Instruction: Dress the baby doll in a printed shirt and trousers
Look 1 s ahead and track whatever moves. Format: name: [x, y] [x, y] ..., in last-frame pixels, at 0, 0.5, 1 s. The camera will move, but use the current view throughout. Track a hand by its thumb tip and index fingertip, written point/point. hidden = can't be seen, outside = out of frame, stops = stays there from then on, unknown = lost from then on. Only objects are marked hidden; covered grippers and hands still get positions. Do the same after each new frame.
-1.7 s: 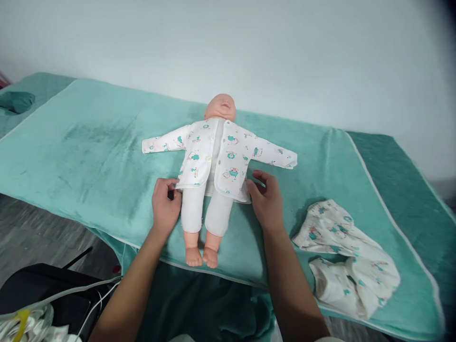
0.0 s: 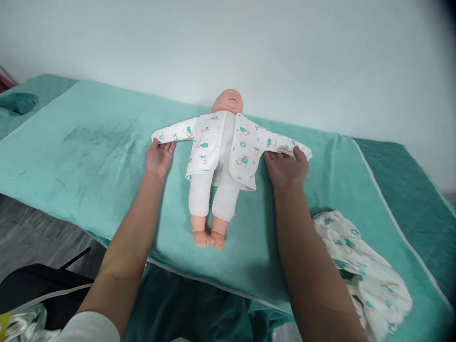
left hand: [156, 137]/[162, 134] [153, 131]/[156, 129] [154, 136]/[149, 131]
right hand: [294, 145]/[285, 148] [298, 152]/[297, 148] [301, 158]/[318, 148]

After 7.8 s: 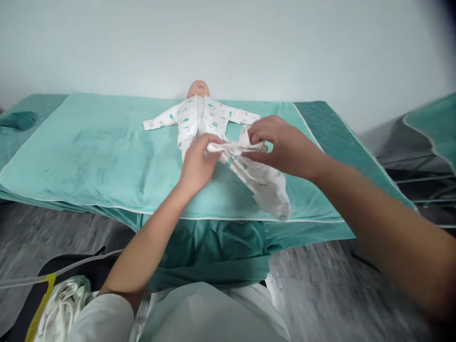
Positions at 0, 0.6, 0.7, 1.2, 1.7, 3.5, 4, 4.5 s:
white printed baby trousers: [256, 173] [215, 133] [216, 150] [207, 156] [196, 164] [197, 175] stops

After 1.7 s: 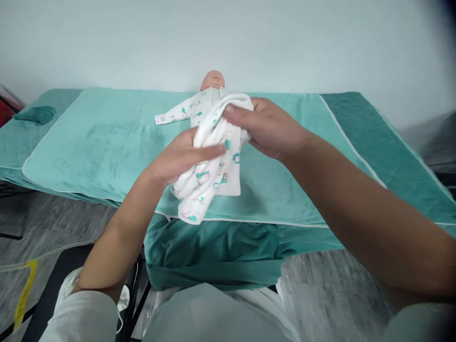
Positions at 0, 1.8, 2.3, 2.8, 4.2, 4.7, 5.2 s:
white printed baby trousers: [214, 161] [211, 173] [210, 173] [211, 173] [219, 189] [219, 177] [219, 164]
left hand: [226, 137]/[221, 135] [213, 157]/[210, 155] [210, 157]/[207, 154] [210, 159]/[208, 156] [214, 171]/[220, 168] [228, 158]/[226, 156] [220, 146]/[220, 142]

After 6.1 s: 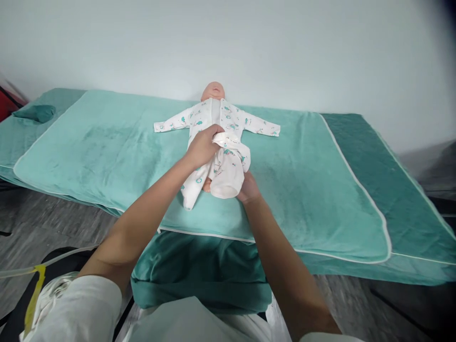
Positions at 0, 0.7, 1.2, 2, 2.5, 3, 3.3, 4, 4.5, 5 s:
white printed baby trousers: [223, 168] [218, 154] [210, 159] [212, 161] [212, 162] [203, 160] [212, 160] [205, 161] [211, 161] [205, 162]
left hand: [218, 146]/[225, 138] [211, 135]/[216, 127] [201, 149]/[208, 143] [209, 160]/[210, 142] [214, 157]/[210, 147] [199, 141]/[193, 147] [207, 148]/[202, 148] [202, 144]/[197, 145] [209, 154]/[204, 143] [205, 150]/[200, 144]
right hand: [229, 165]/[222, 161] [236, 147]/[238, 144] [215, 156]/[216, 148] [216, 144]/[222, 146] [213, 131]/[220, 138] [204, 162]/[208, 160] [209, 143]/[209, 144] [205, 159]/[204, 155] [207, 142]/[208, 143] [205, 163]/[205, 158]

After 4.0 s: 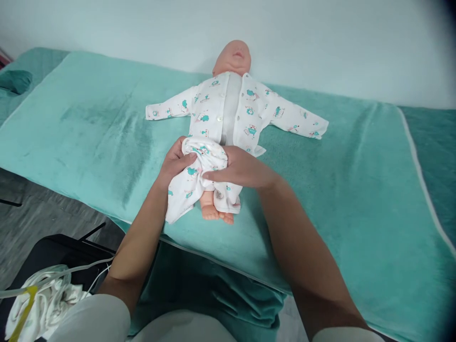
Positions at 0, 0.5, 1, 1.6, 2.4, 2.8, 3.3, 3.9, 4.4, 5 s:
white printed baby trousers: [201, 177] [210, 177] [201, 176] [212, 175] [214, 172] [213, 172] [212, 171] [210, 171] [213, 175] [217, 191]
left hand: [198, 152]/[193, 148] [208, 167]/[205, 145] [203, 159]/[199, 147] [205, 171]/[204, 141] [204, 168]/[207, 143] [207, 164]/[206, 146] [203, 160]/[202, 141] [200, 162]/[202, 149] [202, 172]/[202, 148] [220, 195]/[212, 181]
right hand: [201, 175]/[201, 166] [207, 149]/[209, 148] [200, 181]/[202, 170] [201, 155]/[198, 147] [207, 154]/[206, 145] [203, 154]/[203, 145] [204, 170]/[205, 160] [200, 166]/[198, 155] [204, 176]/[205, 168] [214, 184]/[212, 179]

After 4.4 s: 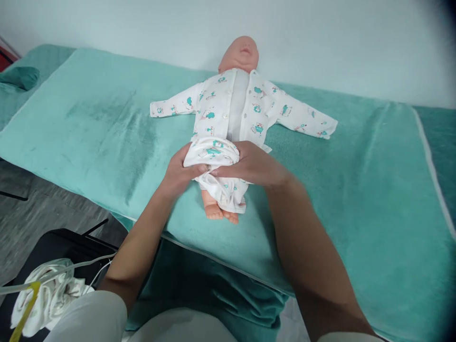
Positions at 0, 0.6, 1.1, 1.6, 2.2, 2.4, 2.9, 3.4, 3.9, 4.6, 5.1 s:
white printed baby trousers: [217, 172] [221, 189] [220, 219] [217, 214] [213, 206] [212, 201] [212, 197] [210, 185] [213, 179] [211, 183] [209, 184]
baby doll: [234, 125] [234, 125] [234, 125] [234, 125] [227, 139] [228, 136] [228, 136] [230, 135] [234, 130] stops
left hand: [206, 168]/[206, 145] [224, 193]/[216, 178] [210, 227]/[210, 212] [201, 222]/[199, 211] [192, 209]/[195, 206] [188, 201]/[190, 202] [181, 184]/[185, 186] [179, 154]/[185, 166] [181, 137]/[182, 157] [170, 170]/[173, 178] [187, 191]/[187, 188]
right hand: [208, 173]/[209, 165] [218, 181]/[216, 176] [218, 198]/[221, 194] [216, 200]/[223, 195] [210, 197]/[216, 189] [207, 197]/[217, 187] [215, 196]/[213, 187] [211, 194]/[211, 183] [214, 171]/[211, 162] [206, 185]/[201, 156] [215, 177]/[206, 167]

